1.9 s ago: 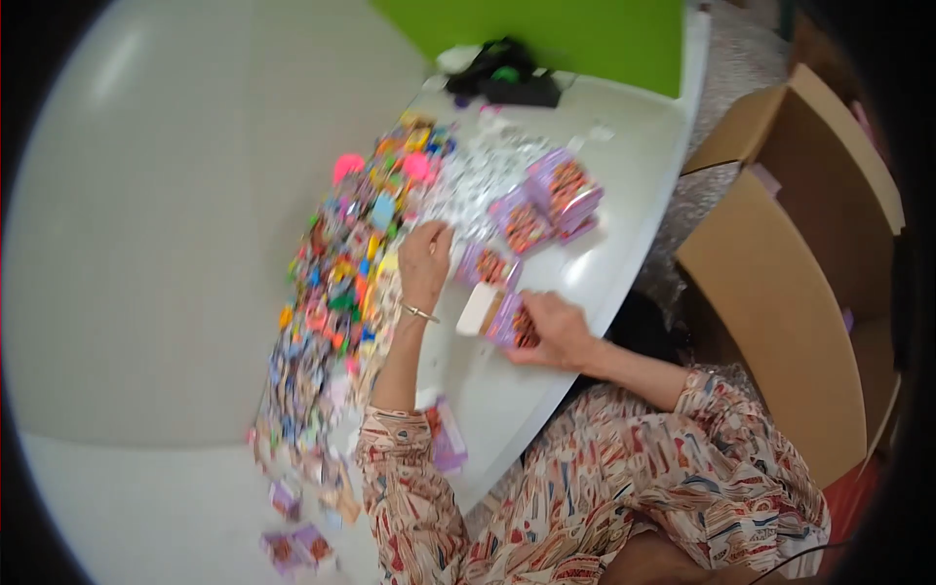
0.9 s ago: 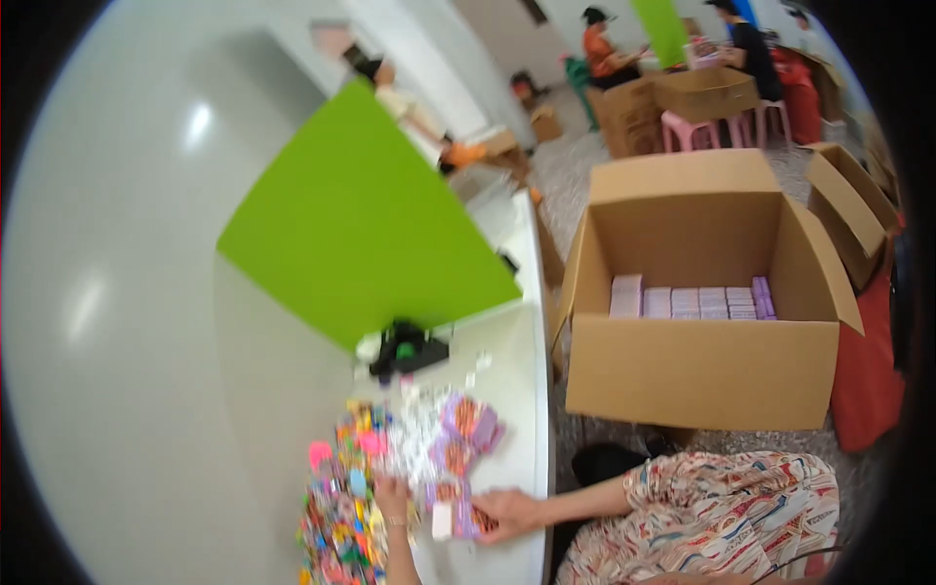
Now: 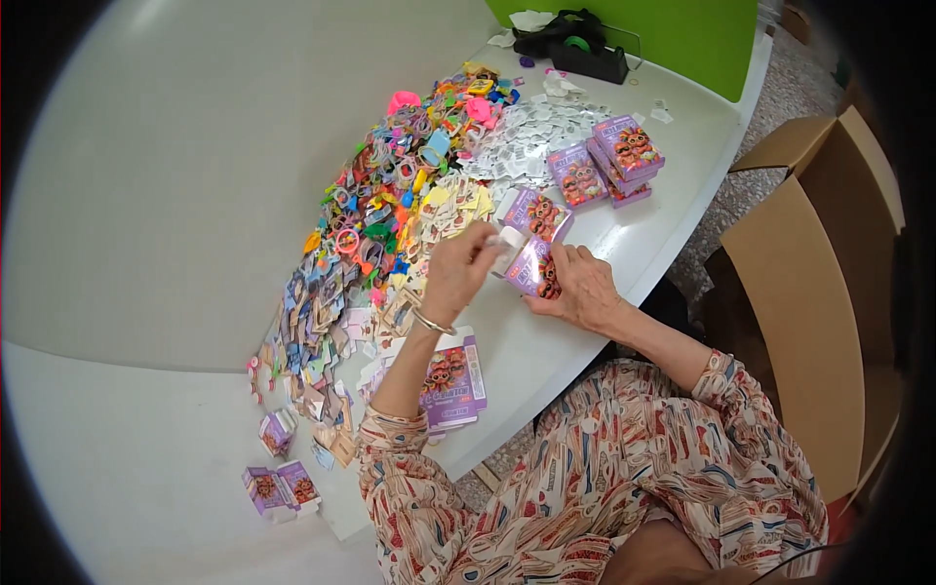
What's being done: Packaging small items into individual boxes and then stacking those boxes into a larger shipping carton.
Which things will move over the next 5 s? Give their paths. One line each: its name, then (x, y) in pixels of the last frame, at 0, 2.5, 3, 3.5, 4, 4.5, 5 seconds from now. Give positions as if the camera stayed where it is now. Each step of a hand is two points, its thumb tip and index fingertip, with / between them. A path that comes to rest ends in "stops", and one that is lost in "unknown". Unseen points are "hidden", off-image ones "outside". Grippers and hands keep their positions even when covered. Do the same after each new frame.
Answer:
purple toy box: (535, 269) (541, 285) (553, 289) (535, 285) (540, 284) (534, 286) (542, 291)
yellow plastic toy: hidden (524, 272) (543, 264) hidden hidden hidden hidden
left hand: (499, 249)/(493, 234) (508, 275)/(520, 251) (537, 290)/(545, 263) (425, 261)/(417, 261) (486, 258)/(483, 255) (491, 283)/(491, 270) (527, 301)/(523, 272)
right hand: (534, 300)/(556, 257) (537, 317)/(557, 253) (542, 316)/(561, 256) (533, 315)/(553, 254) (536, 315)/(555, 243) (535, 318)/(545, 249) (534, 318)/(537, 258)

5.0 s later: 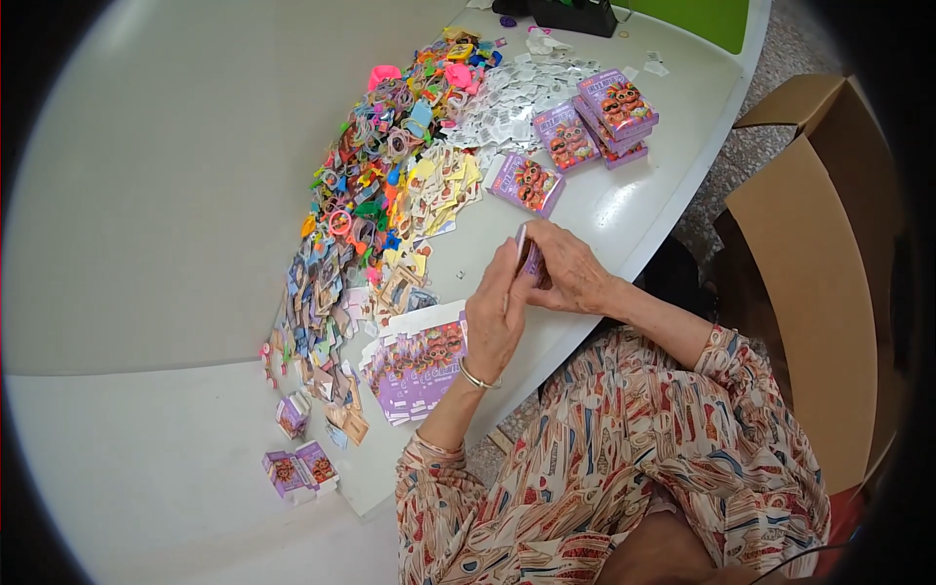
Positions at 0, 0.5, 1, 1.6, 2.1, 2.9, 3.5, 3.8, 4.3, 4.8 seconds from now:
purple toy box: (532, 260) (536, 263) (543, 268) (551, 273) (563, 249) (542, 228) (552, 133) (567, 132) stops
purple toy box: (526, 184) (526, 184) (526, 184) (526, 184) (526, 184) (526, 184) (526, 184) (534, 179) (554, 238) (548, 236)
left hand: (516, 273)/(510, 243) (515, 259)/(512, 243) (518, 271)/(517, 253) (539, 289)/(532, 251) (542, 260)/(537, 241) (498, 217)/(506, 209) (513, 113)/(509, 105) (539, 198)/(505, 147) (551, 263)/(551, 229) (446, 260)/(432, 249)
right hand: (527, 288)/(524, 227) (533, 290)/(536, 220) (537, 295)/(540, 223) (544, 296)/(535, 234) (545, 269)/(557, 210) (561, 289)/(560, 183) (571, 237)/(578, 213) (572, 235)/(578, 209) (546, 262)/(562, 210) (544, 264)/(563, 204)

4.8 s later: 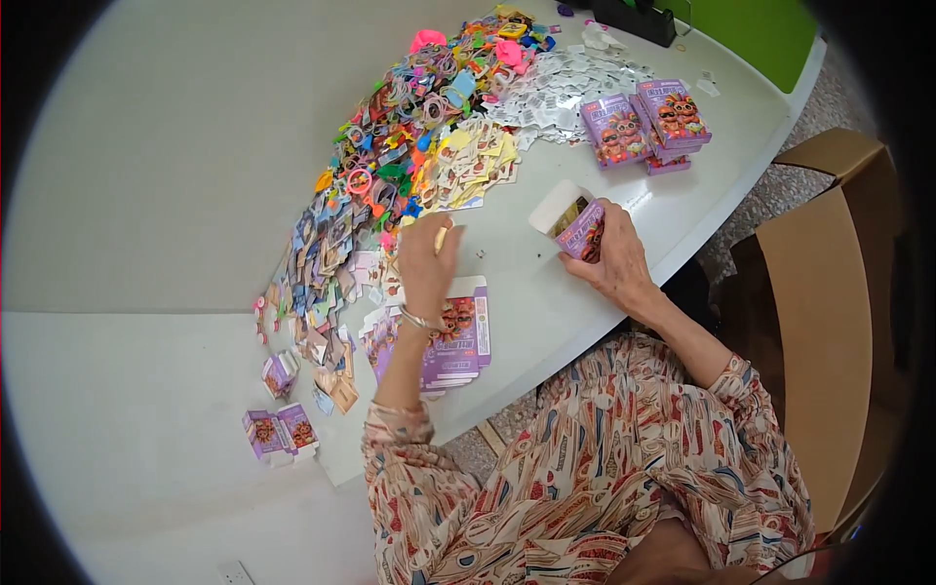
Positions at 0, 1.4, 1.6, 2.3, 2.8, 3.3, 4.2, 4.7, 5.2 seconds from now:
yellow-backed sticker card: (440, 238) (509, 197) stops
picture sticker and white sachet: hidden (521, 141) (506, 140) (515, 219) (532, 207) hidden hidden hidden hidden
blue plastic toy: hidden hidden hidden hidden hidden hidden hidden (485, 179) (542, 221)
left hand: (466, 237)/(453, 224) (521, 130)/(513, 131) (503, 130)/(501, 133) (517, 201)/(513, 207) (534, 199)/(534, 189) (490, 170)/(491, 164) (420, 147)/(415, 142) (469, 190)/(470, 170) (512, 228)/(521, 220)

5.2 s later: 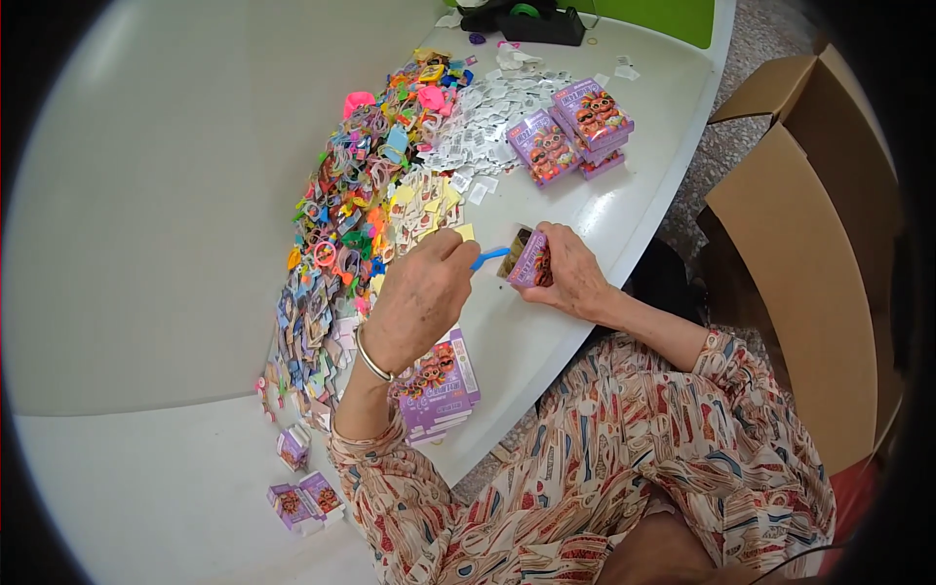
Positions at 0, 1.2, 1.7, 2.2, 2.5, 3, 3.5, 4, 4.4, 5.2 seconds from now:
purple toy box: (529, 259) (530, 253) (526, 257) (529, 259) (524, 257) (531, 271) (535, 264) (535, 270) (543, 272) (535, 225)
left hand: (464, 270)/(470, 261) (376, 221)/(370, 221) (361, 209)/(361, 206) (504, 239)/(509, 225) (461, 241)/(462, 224) (511, 275)/(511, 253) (527, 279)/(519, 250) (514, 264)/(511, 249) (530, 292)/(524, 255) (449, 368)/(419, 340)
right hand: (527, 291)/(538, 227) (524, 286)/(537, 223) (524, 287)/(536, 227) (522, 287)/(537, 225) (520, 289)/(540, 216) (532, 298)/(525, 231) (533, 292)/(533, 225) (537, 295)/(537, 228) (535, 302)/(540, 223) (518, 298)/(518, 236)

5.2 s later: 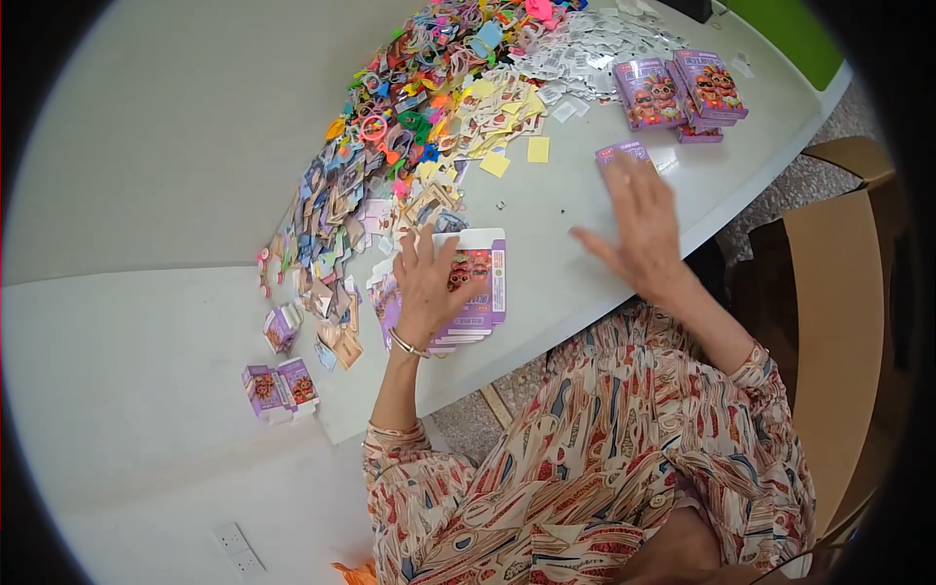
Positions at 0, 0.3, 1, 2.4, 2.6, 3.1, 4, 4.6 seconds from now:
purple toy box: (469, 278) (481, 279) (526, 249) (596, 248) (599, 261) (604, 263) (604, 267) (580, 232)
left hand: (480, 280)/(458, 240) (484, 268)/(468, 238) (500, 197)/(493, 202) (544, 239)/(541, 220) (547, 259)/(547, 221) (567, 278)/(568, 216) (552, 240)/(557, 226) (530, 225)/(538, 210)
right hand: (583, 228)/(611, 165) (544, 290)/(556, 248) (524, 297)/(554, 217) (571, 278)/(582, 227) (575, 292)/(578, 240) (580, 284)/(574, 241) (589, 245)/(576, 229) (600, 268)/(592, 206)

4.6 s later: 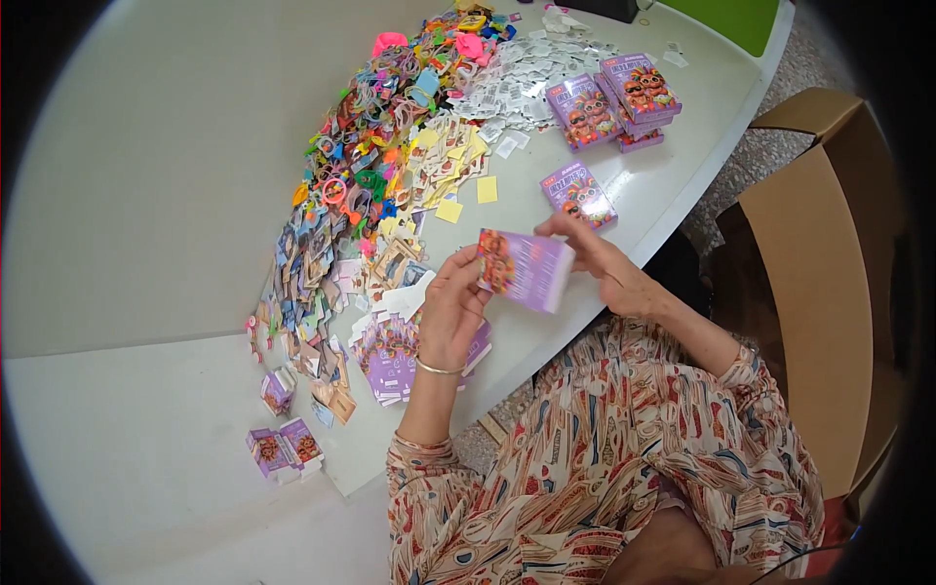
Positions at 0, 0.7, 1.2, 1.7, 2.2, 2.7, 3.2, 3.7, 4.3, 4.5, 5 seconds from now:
yellow-backed sticker card: (449, 211) (448, 208) (502, 246) hidden hidden hidden hidden hidden hidden hidden hidden
small pink trinket: hidden hidden hidden hidden hidden (355, 253) (362, 248) (352, 246) (390, 271) hidden hidden
tan character card: hidden hidden hidden hidden hidden hidden hidden (407, 256) (407, 256) (388, 238) (454, 254)
left hand: (486, 265)/(492, 250) (453, 215)/(443, 215) (495, 259)/(493, 240) (526, 143)/(506, 139) (486, 165)/(486, 159) (497, 258)/(503, 233) (374, 243)/(358, 243) (356, 247)/(353, 250) (384, 264)/(380, 267) (361, 255)/(360, 254) (410, 253)/(407, 245)
right hand: (557, 295)/(542, 236) (539, 303)/(550, 238) (528, 299)/(540, 229) (528, 300)/(544, 230) (528, 291)/(545, 221) stops

